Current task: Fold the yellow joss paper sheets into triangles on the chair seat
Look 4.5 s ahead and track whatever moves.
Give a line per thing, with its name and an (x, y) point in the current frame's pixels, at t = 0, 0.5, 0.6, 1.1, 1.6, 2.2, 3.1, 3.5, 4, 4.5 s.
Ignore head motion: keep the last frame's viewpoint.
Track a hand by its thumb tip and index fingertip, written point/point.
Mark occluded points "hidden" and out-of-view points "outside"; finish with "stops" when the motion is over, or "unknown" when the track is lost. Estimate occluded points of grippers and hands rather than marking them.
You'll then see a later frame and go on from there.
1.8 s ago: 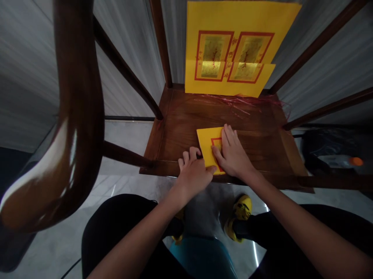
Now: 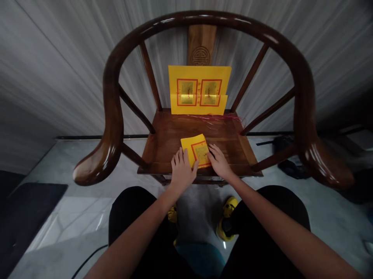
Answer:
folded yellow joss paper: (196, 151) (193, 146) (192, 144) (191, 162) (196, 161) (208, 164) (200, 144) (198, 145) (200, 141) (207, 159)
left hand: (197, 161)/(187, 149) (184, 158)/(180, 142) (186, 157)/(177, 139) (188, 163)/(187, 163) (185, 163)/(191, 163) (198, 174)/(207, 164) (204, 159)/(192, 137) (201, 156)/(199, 151) (202, 155)/(195, 142) (209, 169)/(216, 161)
right hand: (207, 152)/(205, 146) (199, 168)/(202, 152) (199, 168)/(202, 151) (206, 167)/(198, 160) (210, 164)/(204, 161) (220, 152)/(214, 153) (214, 155)/(214, 143) (201, 167)/(201, 149) (207, 159)/(210, 143) (232, 146)/(219, 150)

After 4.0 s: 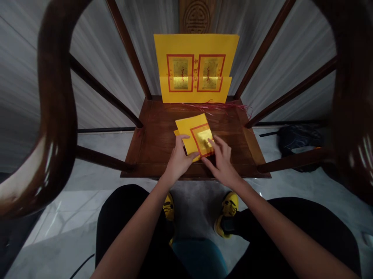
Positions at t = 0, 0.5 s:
folded yellow joss paper: (195, 136) (204, 159)
left hand: (198, 153)/(190, 137) (207, 170)/(215, 160)
right hand: (204, 158)/(208, 138) (236, 144)/(219, 147)

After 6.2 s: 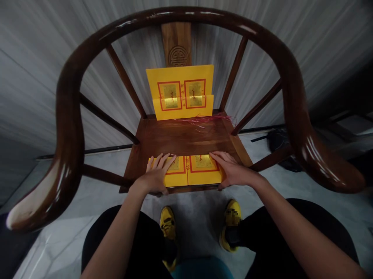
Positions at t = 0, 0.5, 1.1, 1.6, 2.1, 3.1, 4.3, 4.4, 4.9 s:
left hand: (166, 194)/(175, 156) (177, 198)/(176, 156) (197, 168)/(194, 154) (196, 168)/(197, 155) (193, 166)/(204, 165) (201, 171)/(202, 155) (200, 171)/(203, 158) (199, 171)/(205, 159) (201, 172)/(208, 160)
right hand: (220, 187)/(209, 153) (216, 189)/(212, 148) (216, 177)/(213, 150) (217, 166)/(224, 141) (210, 175)/(203, 168) (212, 175)/(202, 166) (222, 178)/(222, 171) stops

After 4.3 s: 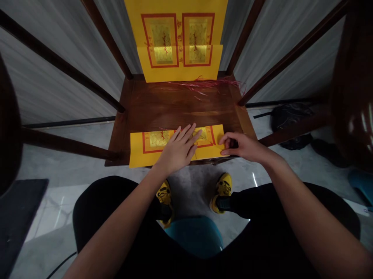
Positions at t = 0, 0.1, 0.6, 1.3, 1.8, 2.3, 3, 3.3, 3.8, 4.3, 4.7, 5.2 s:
left hand: (196, 145)/(201, 132) (195, 146)/(203, 133) (197, 147)/(206, 135) (211, 158)/(220, 148) (208, 151)/(211, 136) (208, 151)/(201, 125) (184, 140)/(194, 139) (158, 139)/(164, 144) (159, 141)/(158, 141) (175, 142)/(182, 133) (184, 142)/(184, 129) (189, 139)/(202, 136)
right hand: (220, 154)/(221, 146) (220, 154)/(221, 147) (218, 153)/(220, 146) (220, 152)/(220, 147) (223, 151)/(215, 143) (228, 154)/(217, 148) (209, 131)/(208, 146) (179, 152)/(175, 141) (174, 162)/(168, 143) (177, 161)/(174, 152) (210, 133)/(208, 124) (205, 146)/(201, 147)

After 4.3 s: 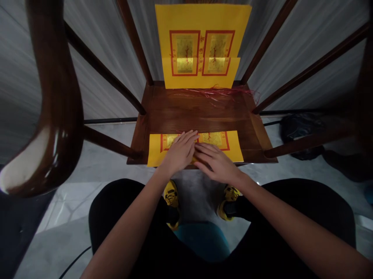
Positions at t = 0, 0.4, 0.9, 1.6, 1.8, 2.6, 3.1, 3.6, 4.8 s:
left hand: (193, 144)/(199, 136) (201, 145)/(201, 132) (206, 142)/(218, 140) (216, 145)/(222, 140) (219, 151)/(223, 142) (217, 152)/(223, 143) (220, 160)/(224, 144) (220, 160)/(224, 144) (222, 158)/(229, 144)
right hand: (195, 163)/(191, 154) (227, 137)/(224, 129) (225, 150)/(220, 150) (227, 150)/(217, 147) (228, 153)/(221, 144) (227, 156)/(225, 151) (227, 157)/(225, 151) (234, 156)/(232, 152) (240, 159)/(232, 154)

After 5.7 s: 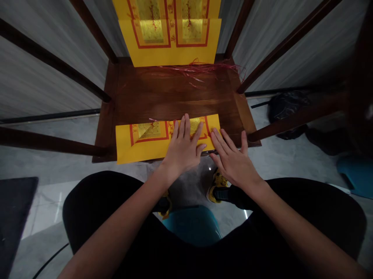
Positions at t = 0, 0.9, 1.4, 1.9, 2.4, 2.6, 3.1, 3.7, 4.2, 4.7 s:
left hand: (205, 144)/(204, 123) (168, 140)/(165, 142) (144, 137)/(144, 130) (178, 128)/(188, 123) (185, 130)/(190, 120) (185, 129)/(193, 122) (197, 138)/(207, 131) (195, 140)/(204, 130) (188, 143)/(208, 131) (198, 145)/(205, 126)
right hand: (212, 155)/(212, 131) (194, 144)/(183, 144) (169, 150)/(162, 142) (177, 149)/(177, 147) (211, 122)/(210, 110) (215, 115)/(208, 114) (207, 137)/(202, 134) (206, 141)/(206, 137) (204, 142)/(206, 138) (219, 147)/(209, 133)

